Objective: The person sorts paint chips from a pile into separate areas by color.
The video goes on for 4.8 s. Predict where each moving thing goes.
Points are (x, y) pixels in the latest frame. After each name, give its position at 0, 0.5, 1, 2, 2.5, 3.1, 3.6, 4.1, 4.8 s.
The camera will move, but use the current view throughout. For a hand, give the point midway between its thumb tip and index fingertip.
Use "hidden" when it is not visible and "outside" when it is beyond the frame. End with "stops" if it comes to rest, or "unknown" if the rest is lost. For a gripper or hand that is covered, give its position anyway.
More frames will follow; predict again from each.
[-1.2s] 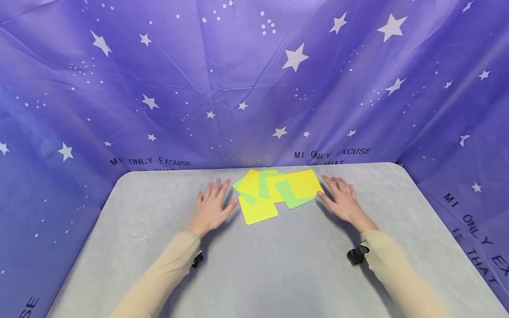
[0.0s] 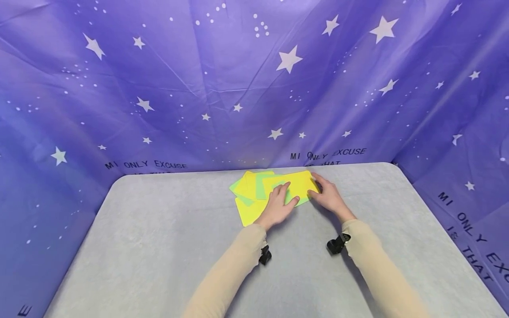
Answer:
yellow paint chip: (300, 185) (299, 186) (297, 187) (286, 189) (275, 193) (260, 198) (245, 203) (233, 208) (213, 222)
left hand: (297, 189) (297, 191) (293, 189) (277, 193) (265, 198) (248, 204) (234, 208) (222, 213) (202, 224)
right hand: (315, 182) (313, 185) (313, 188) (302, 193) (292, 196) (276, 201) (261, 205) (250, 209) (230, 224)

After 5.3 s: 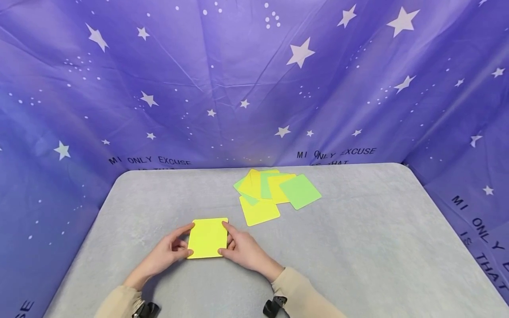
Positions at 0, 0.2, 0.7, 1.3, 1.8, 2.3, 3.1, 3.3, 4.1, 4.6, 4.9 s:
left hand: (196, 238) (195, 240) (195, 246) (198, 245) (215, 237) (238, 230) (273, 222) (282, 218) (295, 199) (292, 200) (288, 200)
right hand: (223, 238) (221, 240) (219, 245) (223, 243) (251, 233) (280, 224) (310, 204) (317, 198) (321, 186) (320, 192) (323, 197)

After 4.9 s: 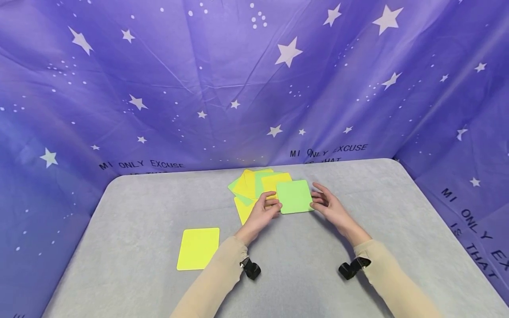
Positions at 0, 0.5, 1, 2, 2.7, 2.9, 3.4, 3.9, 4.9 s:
green paint chip: (294, 196) (294, 205) (299, 214) (318, 227) (316, 229) (315, 229) (313, 230) (318, 236) (318, 236)
left hand: (282, 199) (280, 205) (288, 213) (309, 226) (309, 229) (308, 230) (306, 229) (292, 216) (266, 194)
right hand: (317, 195) (313, 206) (318, 213) (339, 225) (339, 225) (338, 226) (339, 224) (336, 214) (301, 190)

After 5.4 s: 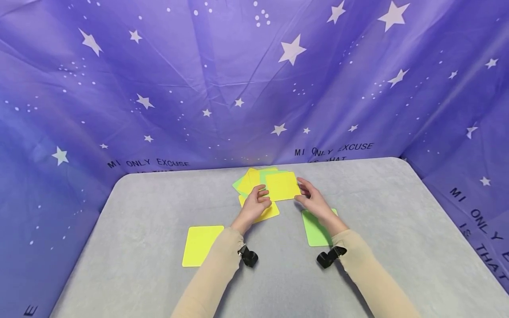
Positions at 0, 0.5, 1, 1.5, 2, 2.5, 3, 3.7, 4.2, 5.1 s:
yellow paint chip: (282, 186) (282, 195) (280, 202) (275, 208) (267, 214) (259, 214) (251, 218) (231, 228) (214, 236) (204, 245)
left hand: (272, 194) (270, 197) (264, 201) (259, 208) (252, 212) (244, 212) (237, 217) (217, 227) (201, 237) (190, 243)
right hand: (301, 188) (303, 195) (300, 202) (293, 208) (285, 211) (277, 211) (270, 214) (251, 225) (234, 235) (225, 243)

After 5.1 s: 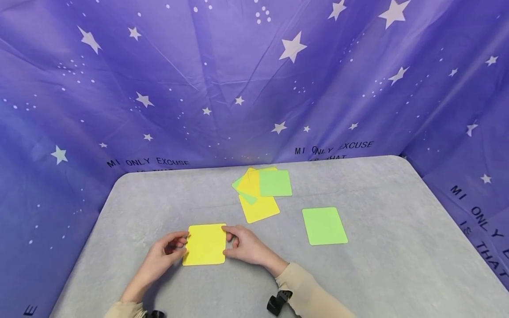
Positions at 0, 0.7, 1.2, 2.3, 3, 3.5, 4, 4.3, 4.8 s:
green paint chip: (275, 183) (275, 183) (275, 183) (275, 183) (276, 183) (282, 194) (288, 207) (295, 211) (304, 216)
left hand: (190, 243) (218, 231) (242, 224) (263, 191) (269, 187) (269, 193) (274, 204) (282, 209) (293, 212)
right hand: (226, 242) (242, 224) (262, 216) (294, 189) (292, 185) (300, 192) (307, 203) (314, 208) (322, 215)

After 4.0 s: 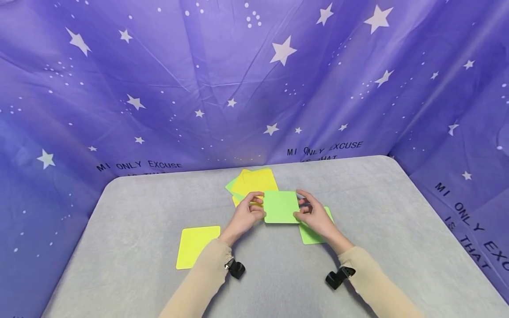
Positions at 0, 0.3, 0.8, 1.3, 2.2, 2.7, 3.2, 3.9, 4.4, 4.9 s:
green paint chip: (282, 207) (288, 211) (298, 215) (309, 214) (319, 220) (309, 221) stops
yellow paint chip: (257, 181) (257, 181) (257, 181) (257, 181) (257, 181) (257, 181) (257, 181) (257, 181) (257, 182) (265, 193)
left hand: (268, 205) (275, 209) (286, 212) (296, 217) (301, 223) (285, 216) (265, 204) (251, 194) (251, 195) (251, 200)
right hand: (300, 203) (307, 207) (315, 215) (323, 218) (340, 225) (334, 215) (310, 204) (283, 190) (280, 190) (284, 195)

